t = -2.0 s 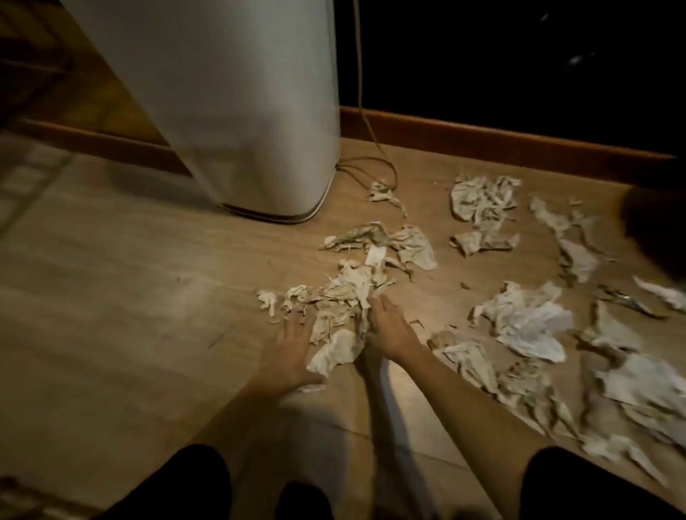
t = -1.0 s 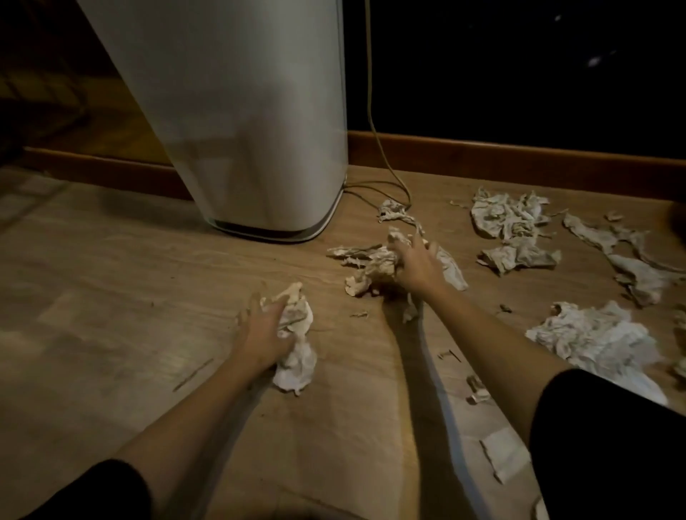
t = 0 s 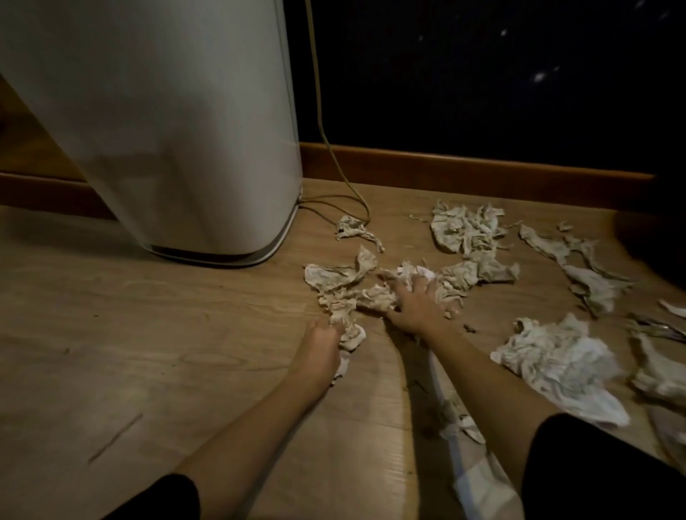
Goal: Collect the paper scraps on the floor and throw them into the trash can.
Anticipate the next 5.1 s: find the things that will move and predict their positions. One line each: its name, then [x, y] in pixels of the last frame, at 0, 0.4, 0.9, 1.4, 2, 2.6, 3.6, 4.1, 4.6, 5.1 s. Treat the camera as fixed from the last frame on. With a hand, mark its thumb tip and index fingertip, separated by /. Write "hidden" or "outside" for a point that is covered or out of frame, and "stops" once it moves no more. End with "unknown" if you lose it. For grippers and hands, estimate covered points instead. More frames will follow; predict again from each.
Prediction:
bunch of crumpled paper scraps: [345, 316] [361, 276] [428, 344] [540, 439] [533, 407] [545, 230] outside hidden hidden hidden
large crumpled white tissues: [662, 381] [662, 381] [662, 381] [662, 381] [662, 381] [662, 381] [662, 381] [662, 381] outside outside
left hand: [335, 346]/[341, 334] [346, 278]/[357, 249] [413, 347]/[429, 323] [517, 450]/[541, 427] [391, 345]/[406, 329] [511, 216]/[528, 200] outside outside [681, 429]/outside outside
right hand: [388, 311]/[393, 284] [448, 321]/[437, 315] [525, 385]/[523, 369] [588, 449]/[601, 414] [564, 406]/[540, 372] [588, 244]/[571, 205] outside outside outside outside

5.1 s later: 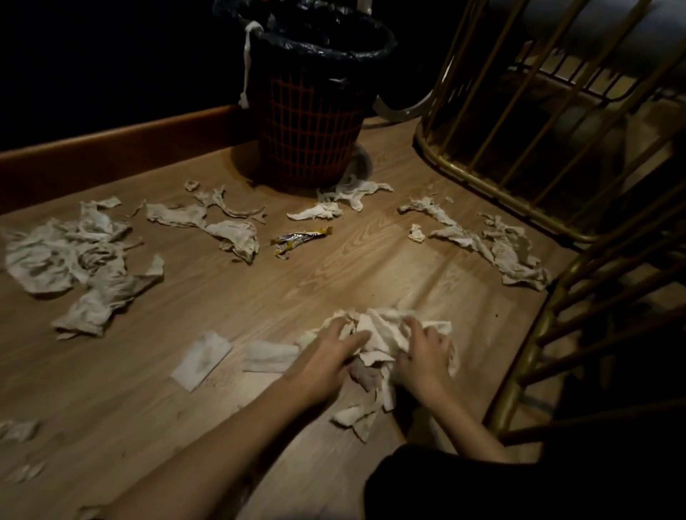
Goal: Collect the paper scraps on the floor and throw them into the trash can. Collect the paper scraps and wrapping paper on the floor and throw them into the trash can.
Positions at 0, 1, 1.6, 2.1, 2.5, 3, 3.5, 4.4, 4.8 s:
large crumpled white tissues: [377, 341] [234, 373] [226, 436] [226, 493] [234, 381] [269, 3] [311, 28] hidden hidden
yellow and silver foil wrapper: [301, 238] [301, 238] [301, 238] [301, 238] [301, 238] [301, 238] [301, 238] [285, 253] [211, 209]
left hand: [351, 358]/[370, 330] [119, 365]/[129, 337] [113, 393]/[120, 391] [52, 519]/[53, 494] [82, 477]/[97, 459] [251, 35]/[243, 36] [286, 2]/outside [244, 252]/[252, 250] [173, 220]/[177, 182]
right hand: [400, 348]/[404, 318] [257, 376]/[233, 352] [244, 437]/[217, 440] [240, 507]/[220, 500] [246, 363]/[232, 357] outside [333, 48]/[333, 38] [298, 245]/[290, 248] [229, 204]/[219, 193]

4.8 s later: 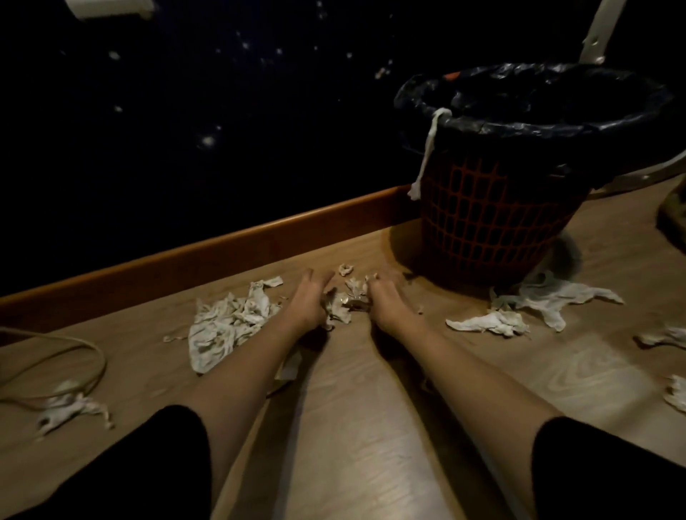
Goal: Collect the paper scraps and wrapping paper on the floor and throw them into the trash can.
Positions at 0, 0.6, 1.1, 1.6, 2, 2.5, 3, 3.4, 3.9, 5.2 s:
clump of shredded paper: [230, 325] [249, 336] [279, 355] [277, 410] [258, 465] outside outside outside outside outside
yellow and silver foil wrapper: [359, 299] [326, 302] [398, 309] [400, 410] outside outside outside outside outside outside
left hand: [319, 312]/[331, 270] [248, 328]/[251, 320] [268, 346]/[278, 337] [288, 445]/[289, 405] [234, 479]/[262, 451] outside outside outside outside outside
right hand: [379, 299]/[370, 285] [341, 291]/[333, 295] [407, 316]/[406, 318] [424, 411]/[417, 411] outside outside outside outside outside outside

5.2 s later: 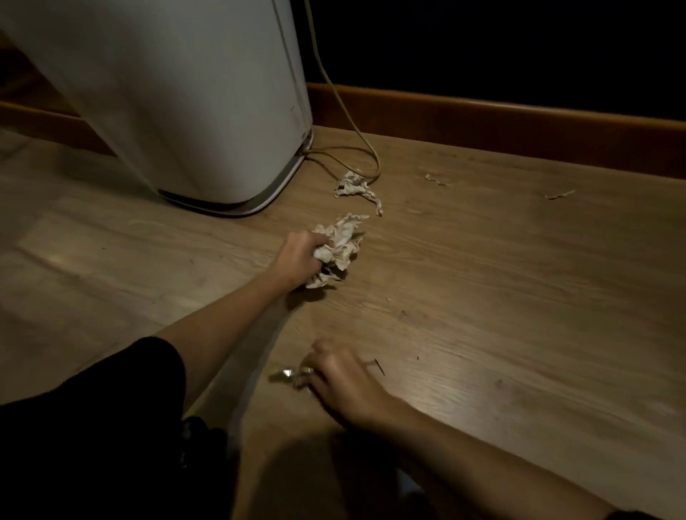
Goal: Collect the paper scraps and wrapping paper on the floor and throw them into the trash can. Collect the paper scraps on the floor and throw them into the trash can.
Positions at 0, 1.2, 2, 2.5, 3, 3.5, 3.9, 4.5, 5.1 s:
clump of shredded paper: [337, 249] outside hidden hidden hidden hidden hidden hidden hidden
yellow and silver foil wrapper: [292, 374] outside hidden hidden hidden hidden hidden hidden hidden
small twisted paper scrap: [357, 188] [357, 188] [357, 188] [357, 188] [357, 188] [349, 173] [369, 195] outside outside
left hand: [313, 263]/[330, 247] outside [611, 110]/[614, 117] [431, 185]/[447, 175] [401, 160]/[407, 162] [336, 152]/[344, 152] [342, 196]/[351, 198] outside outside
right hand: [302, 369]/[302, 370] outside outside [549, 200]/[545, 200] [508, 202]/[502, 197] [361, 184]/[362, 175] [390, 203]/[383, 204] outside outside

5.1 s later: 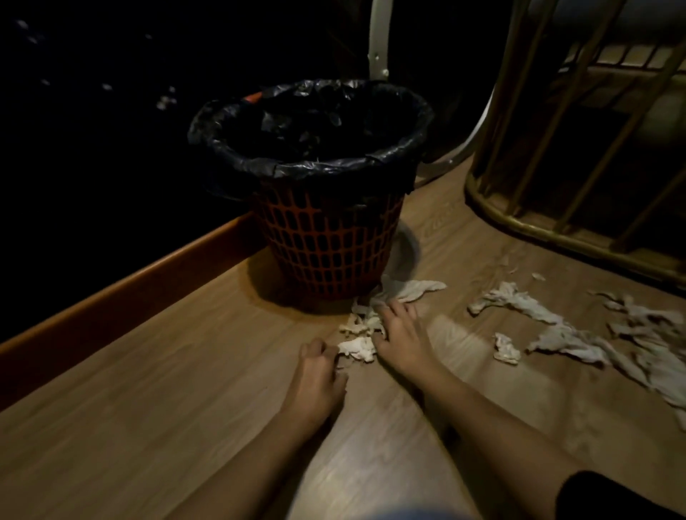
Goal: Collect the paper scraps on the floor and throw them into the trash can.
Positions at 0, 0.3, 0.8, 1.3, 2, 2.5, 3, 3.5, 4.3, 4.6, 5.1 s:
small twisted paper scrap: [362, 322] [371, 346] [488, 331] [499, 302] [455, 161] hidden hidden hidden hidden hidden hidden
torn white tissue strips: [399, 294] [393, 321] [490, 319] [498, 302] [452, 164] hidden hidden hidden hidden hidden hidden
long ragged paper scraps: [648, 343] [648, 343] [648, 343] [648, 343] [648, 343] [648, 343] [648, 343] [657, 345] [598, 333] [580, 281] [544, 287]
left hand: [344, 365]/[340, 346] [331, 359]/[338, 364] [385, 349]/[383, 345] [433, 334]/[445, 340] [428, 144]/[430, 139] [308, 118]/[308, 76] [556, 302]/[576, 267] [564, 343]/[554, 341] [542, 316]/[545, 320] [509, 275]/[511, 276] [515, 280]/[522, 287]
right hand: [376, 334]/[378, 307] [404, 338]/[387, 330] [510, 372]/[496, 353] [505, 310]/[521, 291] [472, 185]/[456, 174] [348, 126]/[345, 106] [638, 299]/[621, 282] [658, 391]/[645, 384] [608, 341]/[607, 330] [598, 283]/[588, 278] [565, 300]/[556, 286]

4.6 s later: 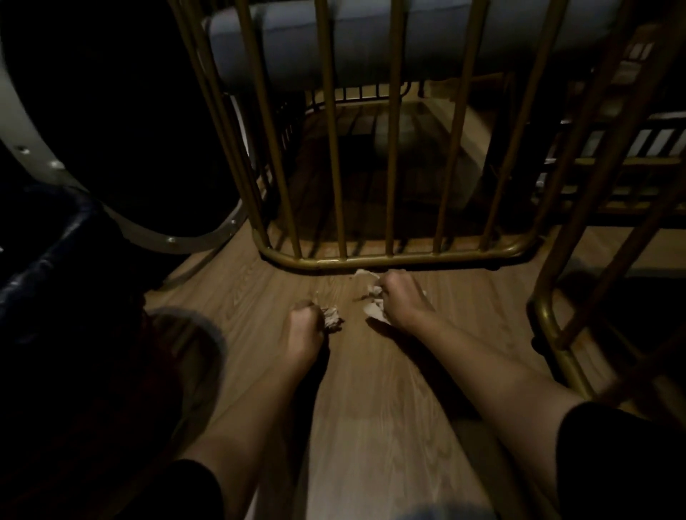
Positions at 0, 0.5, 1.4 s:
long ragged paper scraps: [375, 298] [355, 313] outside
left hand: [316, 324]/[320, 323] [327, 324]/[336, 327] [15, 225]/[7, 214]
right hand: [387, 294]/[379, 293] [376, 318]/[363, 308] [54, 196]/[53, 196]

